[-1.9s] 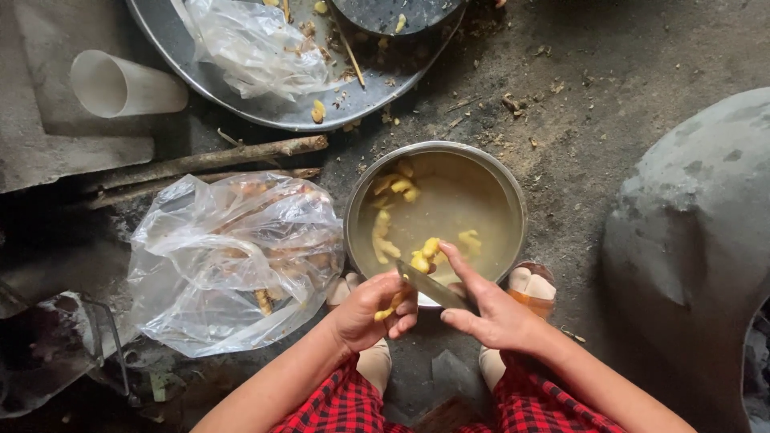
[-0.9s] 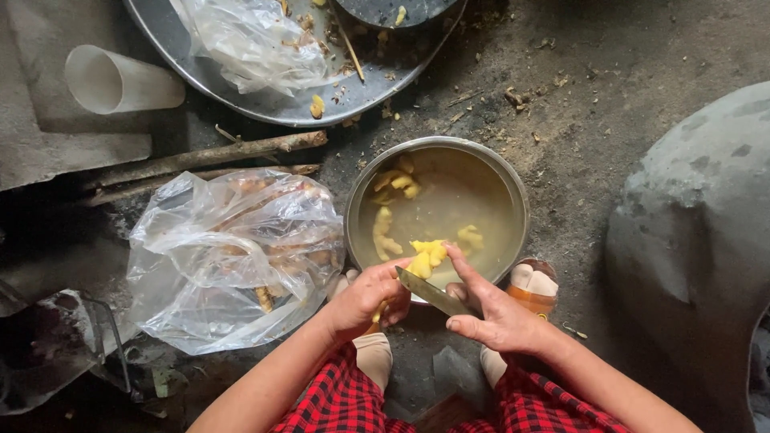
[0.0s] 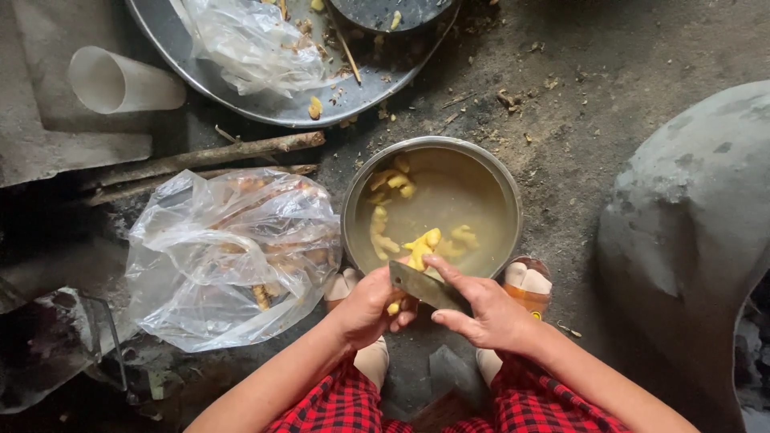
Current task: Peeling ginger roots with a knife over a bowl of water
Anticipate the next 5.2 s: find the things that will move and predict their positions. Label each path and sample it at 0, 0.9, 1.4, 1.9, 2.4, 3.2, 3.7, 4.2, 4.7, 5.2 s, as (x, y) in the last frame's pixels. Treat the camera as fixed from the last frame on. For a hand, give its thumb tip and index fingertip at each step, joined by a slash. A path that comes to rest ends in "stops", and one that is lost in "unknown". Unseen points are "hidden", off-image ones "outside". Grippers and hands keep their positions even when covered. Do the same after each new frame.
metal knife with dark handle: (431, 290) (425, 281) (484, 220) (456, 253) (430, 285) hidden hidden (372, 420) (432, 275) (435, 270)
long knobbly yellow ginger root: (417, 255) (423, 251) (413, 260) (406, 254) (411, 257) (395, 334) (391, 346) (388, 358) (394, 265) (396, 265)
left hand: (413, 269)/(432, 262) (408, 273)/(408, 285) (402, 272)/(416, 276) (401, 273)/(415, 263) (397, 275)/(410, 269) (396, 361)/(399, 354) unknown
right hand: (434, 315)/(425, 254) (438, 303)/(425, 257) (481, 251)/(476, 211) (460, 281)/(450, 235) (436, 307)/(426, 246) (431, 366)/(420, 323) unknown

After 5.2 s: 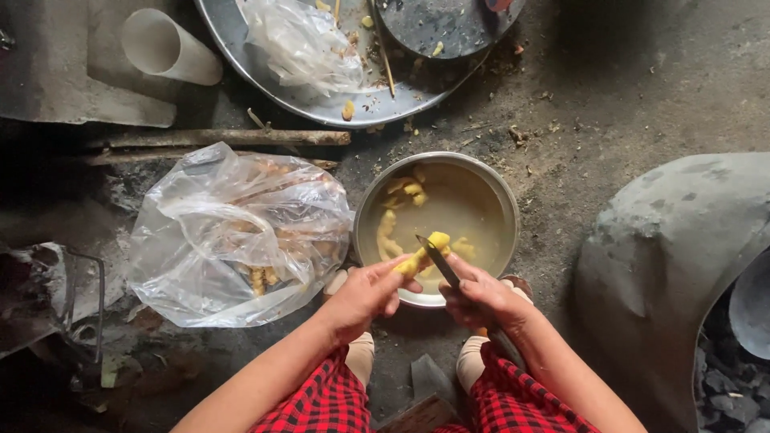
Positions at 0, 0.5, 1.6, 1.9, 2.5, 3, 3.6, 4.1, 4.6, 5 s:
metal knife with dark handle: (446, 271) (449, 277) (428, 288) (420, 288) (463, 253) (468, 318) (431, 289) (438, 284) (447, 277) (456, 271)
left hand: (400, 273)/(412, 253) (403, 277)/(416, 256) (416, 295)/(418, 257) (416, 300)/(418, 263) (403, 289)/(395, 253) (413, 281)/(396, 241) (414, 283)/(421, 267) (412, 293)/(420, 244) (415, 296)/(420, 258) (407, 295)/(411, 259)
right hand: (453, 280)/(439, 250) (457, 290)/(432, 281) (426, 318)/(421, 265) (426, 314)/(418, 273) (459, 244)/(468, 232) (441, 305)/(426, 264) (439, 300)/(437, 268) (430, 306)/(412, 272) (436, 299)/(431, 240) (456, 284)/(436, 248)

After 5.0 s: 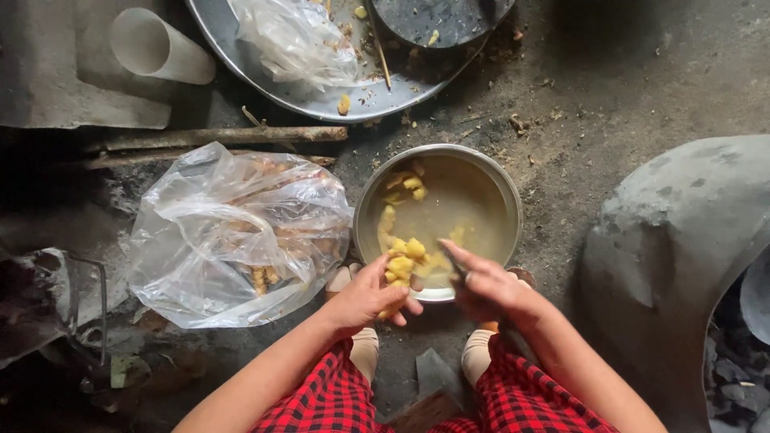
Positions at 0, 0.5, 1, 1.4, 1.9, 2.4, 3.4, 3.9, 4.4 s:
metal knife with dark handle: (456, 266) (461, 266) (464, 242) (454, 246) (443, 273) (458, 270) (422, 278) (424, 280) (423, 289)
long knobbly yellow ginger root: (402, 262) (405, 263) (414, 266) (414, 262) (407, 254) (406, 265) (399, 278) (393, 290) (400, 304)
left hand: (407, 291)/(411, 255) (402, 282)/(419, 254) (412, 287)/(425, 262) (409, 285)/(420, 256) (405, 277)/(417, 246) (402, 276)/(418, 250) (402, 266)/(420, 270) (405, 275)/(428, 262) (407, 261)/(422, 265)
right hand: (457, 279)/(436, 243) (468, 277)/(444, 239) (474, 253)/(450, 234) (469, 258)/(448, 246) (458, 282)/(433, 251) (467, 281)/(443, 243) (430, 301)/(422, 243) (444, 305)/(428, 254) (429, 310)/(419, 253)

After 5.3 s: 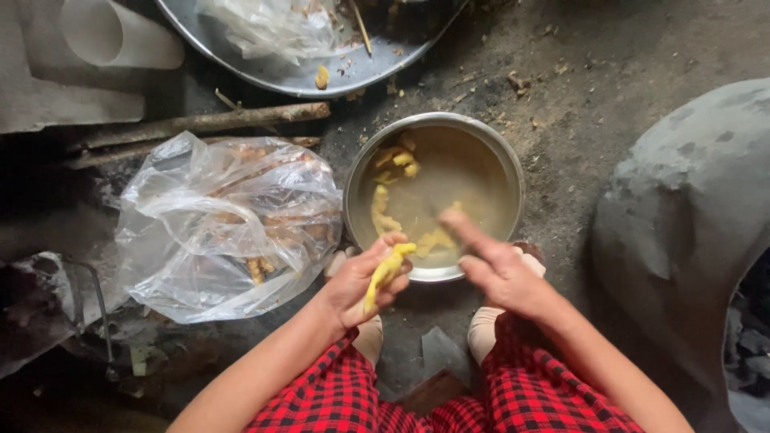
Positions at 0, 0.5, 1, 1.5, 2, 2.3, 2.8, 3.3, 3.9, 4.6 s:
metal knife with dark handle: (448, 229) (426, 250) (413, 257) (441, 255) (478, 219) (433, 262) (428, 284) (432, 281) (452, 243) (428, 264)
long knobbly yellow ginger root: (387, 266) (383, 229) (374, 220) (389, 225) (395, 233) (392, 218) (405, 228) (409, 232) (407, 230) (410, 220)
left hand: (392, 250)/(401, 239) (409, 267)/(425, 237) (411, 254)/(413, 219) (392, 241)/(397, 226) (398, 254)/(401, 234) (398, 260)/(390, 219) (398, 260)/(404, 229) (391, 268)/(400, 234) (395, 260)/(402, 239) (399, 257)/(382, 249)
right hand: (461, 260)/(445, 213) (437, 271)/(416, 237) (425, 282)/(413, 223) (448, 279)/(432, 232) (487, 237)/(469, 195) (452, 288)/(434, 233) (449, 311)/(426, 254) (451, 305)/(425, 247) (466, 272)/(448, 224) (445, 275)/(415, 249)

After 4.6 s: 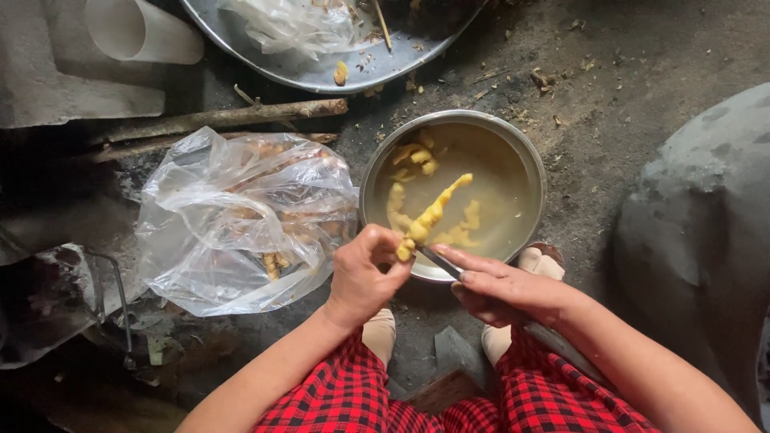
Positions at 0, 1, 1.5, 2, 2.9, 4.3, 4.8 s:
metal knife with dark handle: (445, 265) (429, 269) (427, 267) (423, 266) (477, 203) (516, 312) (462, 242)
left hand: (415, 257)/(399, 248) (414, 261)/(404, 247) (418, 263)/(404, 255) (416, 266)/(399, 264) (414, 188)/(419, 182) (412, 254)/(399, 245) (408, 251)/(405, 240)
right hand: (462, 276)/(432, 249) (443, 295)/(428, 236) (437, 295)/(421, 236) (430, 294)/(420, 237) (469, 216)/(485, 177) (459, 266)/(440, 231) (467, 238)/(450, 217)

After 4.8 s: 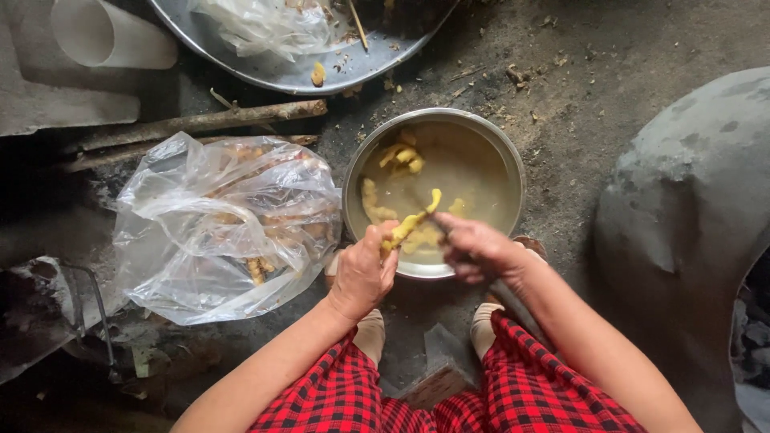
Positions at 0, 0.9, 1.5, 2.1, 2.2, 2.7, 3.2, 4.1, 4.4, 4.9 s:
metal knife with dark handle: (448, 238) (491, 220) (507, 306) (453, 238) (443, 238) (442, 245) (435, 236) (433, 241) (500, 309) (503, 319)
long knobbly yellow ginger root: (408, 224) (403, 228) (407, 230) (399, 234) (394, 231) (401, 247) (398, 255) (410, 247) (412, 240) (418, 239)
left hand: (394, 248)/(391, 238) (398, 256)/(388, 234) (396, 260)/(389, 238) (376, 251)/(401, 231) (375, 245)/(402, 242) (393, 263)/(398, 279) (397, 260)/(398, 282) (410, 275)/(422, 259) (405, 269)/(412, 243) (414, 273)/(418, 241)
right hand: (452, 234)/(436, 213) (484, 210)/(458, 201) (435, 244)/(418, 221) (469, 267)/(441, 204) (457, 264)/(440, 200) (454, 261)/(434, 216) (447, 264)/(441, 207) (454, 257)/(432, 221) (451, 256)/(435, 218) (430, 279)/(407, 250)

